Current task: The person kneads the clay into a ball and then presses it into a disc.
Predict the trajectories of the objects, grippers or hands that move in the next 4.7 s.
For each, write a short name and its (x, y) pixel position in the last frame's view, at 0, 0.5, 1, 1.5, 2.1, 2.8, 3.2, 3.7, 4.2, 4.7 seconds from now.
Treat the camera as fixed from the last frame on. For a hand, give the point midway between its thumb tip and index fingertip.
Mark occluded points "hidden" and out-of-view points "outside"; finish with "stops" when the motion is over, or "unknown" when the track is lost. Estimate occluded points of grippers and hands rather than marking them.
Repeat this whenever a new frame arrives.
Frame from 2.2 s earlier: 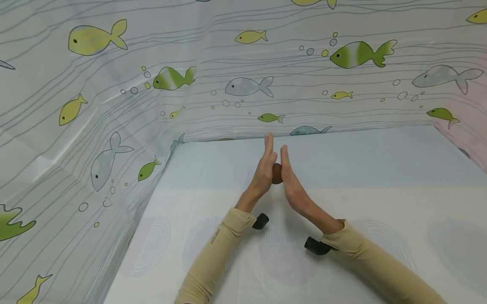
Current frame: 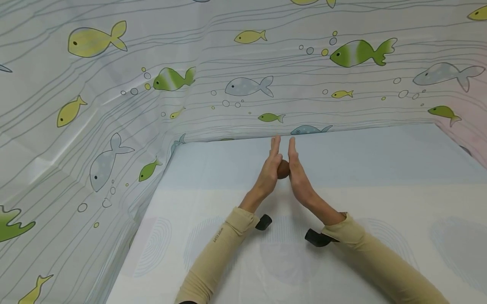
right hand: (288, 146) (295, 136) (287, 145) (278, 156) (281, 157) (293, 138) (298, 130) (295, 137) (288, 148) (282, 150)

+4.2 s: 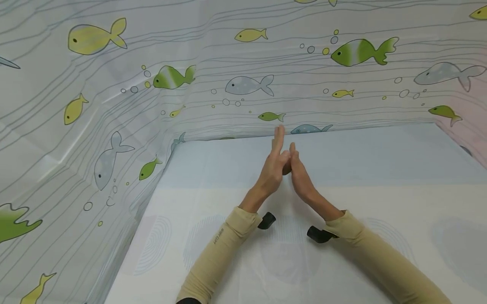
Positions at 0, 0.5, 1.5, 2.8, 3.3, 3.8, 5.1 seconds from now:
left hand: (280, 139) (273, 140) (286, 150) (274, 139) (275, 143) (285, 151) (274, 140)
right hand: (288, 147) (282, 149) (298, 131) (285, 149) (287, 145) (297, 133) (281, 151)

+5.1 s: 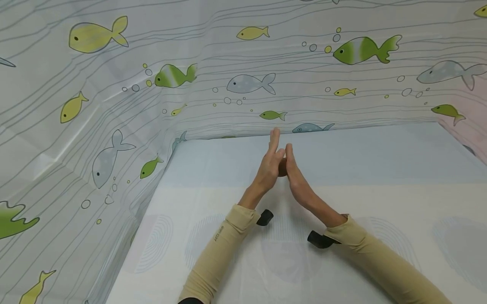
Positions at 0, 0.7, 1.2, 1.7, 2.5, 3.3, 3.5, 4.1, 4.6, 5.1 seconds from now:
brown clay ball: (282, 167) (287, 164) (293, 162) (287, 167) (280, 166) (294, 163) (292, 164) (286, 168) (282, 169) (277, 171)
left hand: (276, 139) (279, 146) (288, 147) (280, 138) (274, 138) (286, 149) (287, 145) (281, 137) (276, 138) (269, 137)
right hand: (283, 150) (292, 136) (297, 133) (284, 148) (276, 154) (301, 132) (292, 142) (287, 150) (282, 156) (272, 167)

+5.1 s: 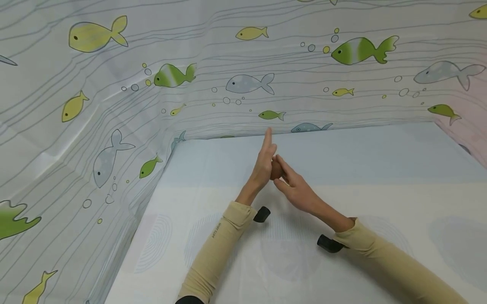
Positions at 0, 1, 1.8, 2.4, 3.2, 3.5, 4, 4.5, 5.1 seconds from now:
brown clay ball: (276, 170) (286, 193) (297, 209) (295, 210) hidden hidden hidden hidden hidden
left hand: (268, 136) (274, 154) (262, 170) (259, 174) (258, 174) (257, 174) (255, 174) (254, 174) (249, 172)
right hand: (271, 166) (278, 194) (289, 212) (285, 205) (272, 202) (271, 203) (269, 201) stops

